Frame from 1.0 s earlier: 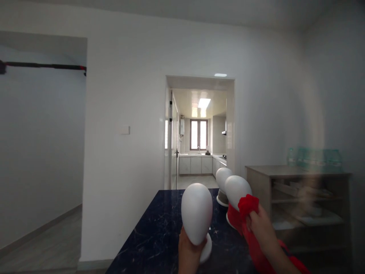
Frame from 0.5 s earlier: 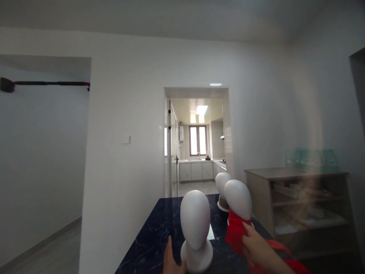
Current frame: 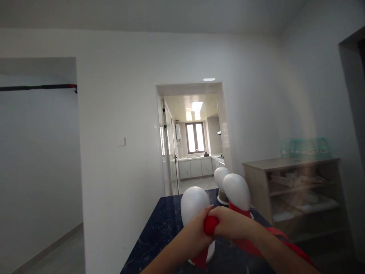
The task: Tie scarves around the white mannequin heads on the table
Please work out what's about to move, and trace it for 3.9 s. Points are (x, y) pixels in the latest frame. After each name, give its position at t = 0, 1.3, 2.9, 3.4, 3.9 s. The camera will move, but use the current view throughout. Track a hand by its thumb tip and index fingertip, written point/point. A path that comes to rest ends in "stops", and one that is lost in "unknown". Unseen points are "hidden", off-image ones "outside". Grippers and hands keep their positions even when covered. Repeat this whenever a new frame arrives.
red scarf: (212, 228) (198, 232) (221, 235) (220, 247) (226, 253)
left hand: (216, 240)/(217, 209) (175, 245)/(180, 231) (187, 260)/(187, 263) (200, 259)/(202, 237) unknown
right hand: (215, 235)/(211, 233) (228, 233)/(230, 233) unknown

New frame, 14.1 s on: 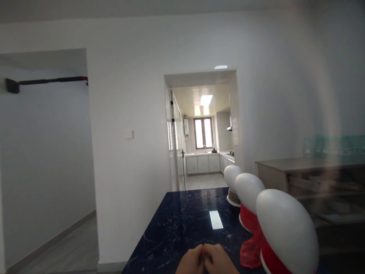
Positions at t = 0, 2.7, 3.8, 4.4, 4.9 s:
white mannequin head: (286, 234) (256, 230) (194, 213) (194, 218) (194, 218)
red scarf: (273, 261) (241, 256) (197, 240) (198, 246) (197, 247)
left hand: (205, 258)/(208, 261) outside/(219, 244) (192, 237)/(186, 226) (197, 243)/(198, 242) (201, 247)/(201, 241)
right hand: (208, 260)/(201, 263) (254, 258)/(260, 236) (210, 242)/(208, 234) (211, 255)/(201, 242) (207, 260)/(197, 247)

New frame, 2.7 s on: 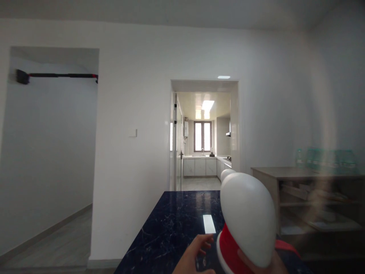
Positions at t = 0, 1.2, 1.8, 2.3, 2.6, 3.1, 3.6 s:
white mannequin head: (247, 225) (193, 208) (195, 211) stops
red scarf: (232, 253) (192, 238) (193, 243) stops
left hand: outside/(213, 238) (188, 234)/(183, 224) (192, 239)/(194, 239) (196, 242)/(197, 238) (194, 239)/(195, 240) (192, 241)/(193, 234) (190, 245)/(192, 231)
right hand: (243, 252)/(250, 234) (204, 240)/(203, 232) (205, 250)/(197, 239) (201, 255)/(192, 243) (198, 250)/(193, 248) (200, 243)/(197, 249) (199, 242)/(197, 249)

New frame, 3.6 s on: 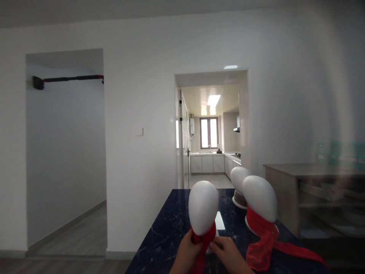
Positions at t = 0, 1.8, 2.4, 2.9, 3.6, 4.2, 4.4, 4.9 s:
white mannequin head: (203, 214) (203, 214) (203, 214) (203, 214) (192, 203) (163, 201) (170, 200) (174, 193)
red scarf: (202, 245) (196, 240) (210, 246) (219, 252) (218, 247) (230, 253) (236, 253) (233, 250)
left hand: (201, 247)/(202, 233) (176, 238)/(177, 236) (171, 212)/(168, 207) (197, 237)/(194, 218) (193, 218)/(192, 206) (168, 213)/(160, 205) (172, 211)/(165, 202) (174, 203)/(171, 197)

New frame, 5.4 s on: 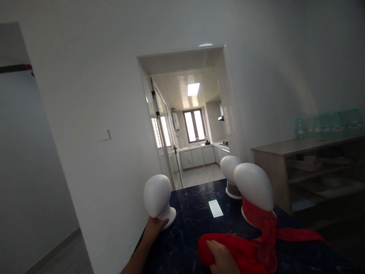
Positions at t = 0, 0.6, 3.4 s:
red scarf: (234, 251) (231, 252) (178, 242)
left hand: (166, 219)/(160, 212) (161, 227)/(153, 223) (206, 254)/(205, 250)
right hand: (213, 266)/(202, 246) (212, 263)/(201, 246) (267, 217)/(267, 210)

